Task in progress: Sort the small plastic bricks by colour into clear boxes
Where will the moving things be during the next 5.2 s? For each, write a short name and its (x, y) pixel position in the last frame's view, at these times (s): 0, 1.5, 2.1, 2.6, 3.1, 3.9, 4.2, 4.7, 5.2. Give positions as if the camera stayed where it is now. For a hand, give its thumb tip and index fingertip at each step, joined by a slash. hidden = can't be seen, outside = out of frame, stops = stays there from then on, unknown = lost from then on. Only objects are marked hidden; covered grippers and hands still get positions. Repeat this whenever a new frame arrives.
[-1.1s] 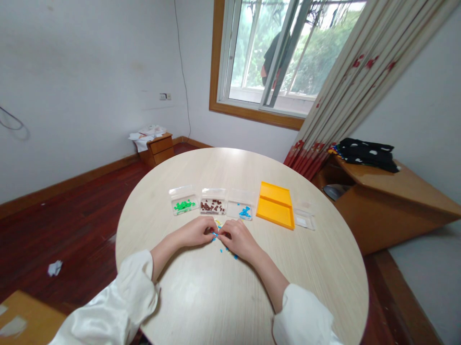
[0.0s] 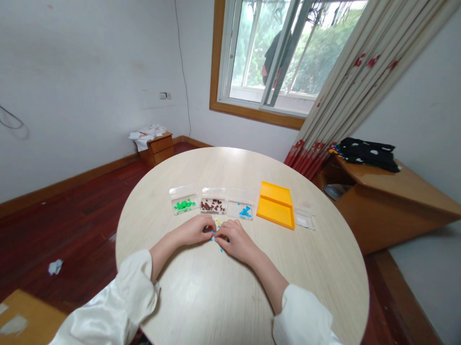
right hand: (216, 239)/(215, 240) (219, 235)/(219, 238) (218, 236)/(219, 238) (218, 236)/(219, 238) (218, 236)/(219, 238) (224, 251)/(218, 253) (222, 240)/(219, 244) (222, 233)/(220, 236) (225, 236)/(222, 238)

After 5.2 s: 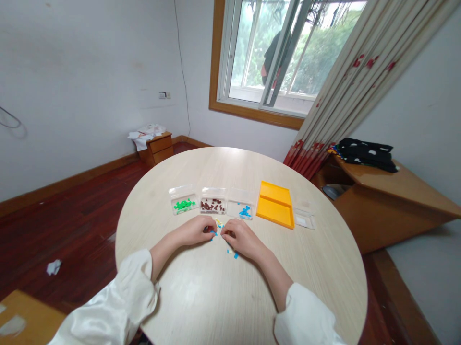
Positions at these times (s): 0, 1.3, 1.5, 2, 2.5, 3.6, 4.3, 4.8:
right hand: (225, 236)/(222, 238) (218, 238)/(220, 238) (218, 238)/(220, 239) (220, 237)/(220, 239) (220, 237)/(220, 238) (212, 243)/(212, 246) (222, 230)/(221, 232) (222, 231)/(220, 233)

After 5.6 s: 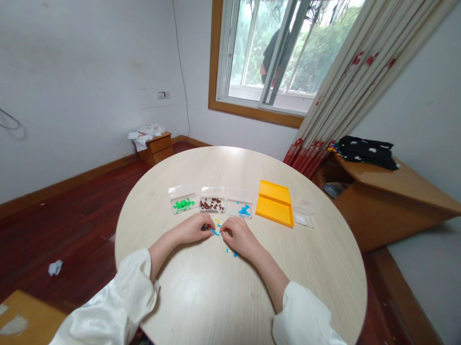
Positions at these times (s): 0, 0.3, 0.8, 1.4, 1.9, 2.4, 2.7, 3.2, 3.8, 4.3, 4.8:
right hand: (223, 231)/(221, 234) (222, 232)/(220, 234) (221, 230)/(220, 233) (222, 229)/(221, 232) (223, 234)/(220, 236) (221, 232)/(218, 234) (217, 239)/(217, 234) (217, 234)/(217, 234) (218, 231)/(218, 232) stops

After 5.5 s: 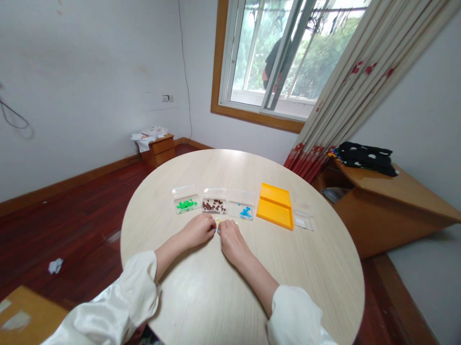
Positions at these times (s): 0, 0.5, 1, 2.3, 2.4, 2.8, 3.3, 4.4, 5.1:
stack of blue bricks: (218, 231) (244, 209) hidden hidden hidden hidden hidden hidden hidden
small blue brick: hidden (223, 227) (223, 227) (223, 227) (224, 227) (235, 216) (248, 208) hidden hidden
right hand: (227, 232)/(219, 232) (248, 207)/(242, 207) (247, 219)/(240, 213) (228, 227)/(226, 230) (228, 227)/(226, 230) (239, 217)/(236, 219) (250, 210)/(246, 206) (221, 228)/(219, 228) (248, 208)/(247, 203)

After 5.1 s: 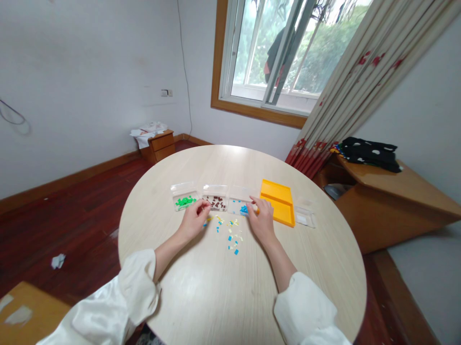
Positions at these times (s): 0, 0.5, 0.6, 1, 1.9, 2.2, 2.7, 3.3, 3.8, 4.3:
small blue brick: (205, 224) (205, 224) (205, 224) hidden hidden hidden hidden (213, 217) (215, 219) hidden
left hand: (210, 208)/(211, 210) (205, 207)/(208, 207) (206, 209)/(210, 209) (208, 213)/(212, 213) (211, 222)/(204, 227) (210, 222)/(204, 227) (212, 220)/(208, 227) (212, 217)/(211, 224) (215, 219)/(216, 221) (218, 224)/(219, 226)
right hand: (249, 205)/(247, 200) (234, 225)/(228, 224) (234, 225)/(228, 224) (234, 223)/(230, 224) (242, 209)/(243, 222) (245, 208)/(246, 221) (247, 207)/(244, 208) (248, 206)/(245, 205) (237, 214)/(232, 212) (219, 226)/(217, 224)

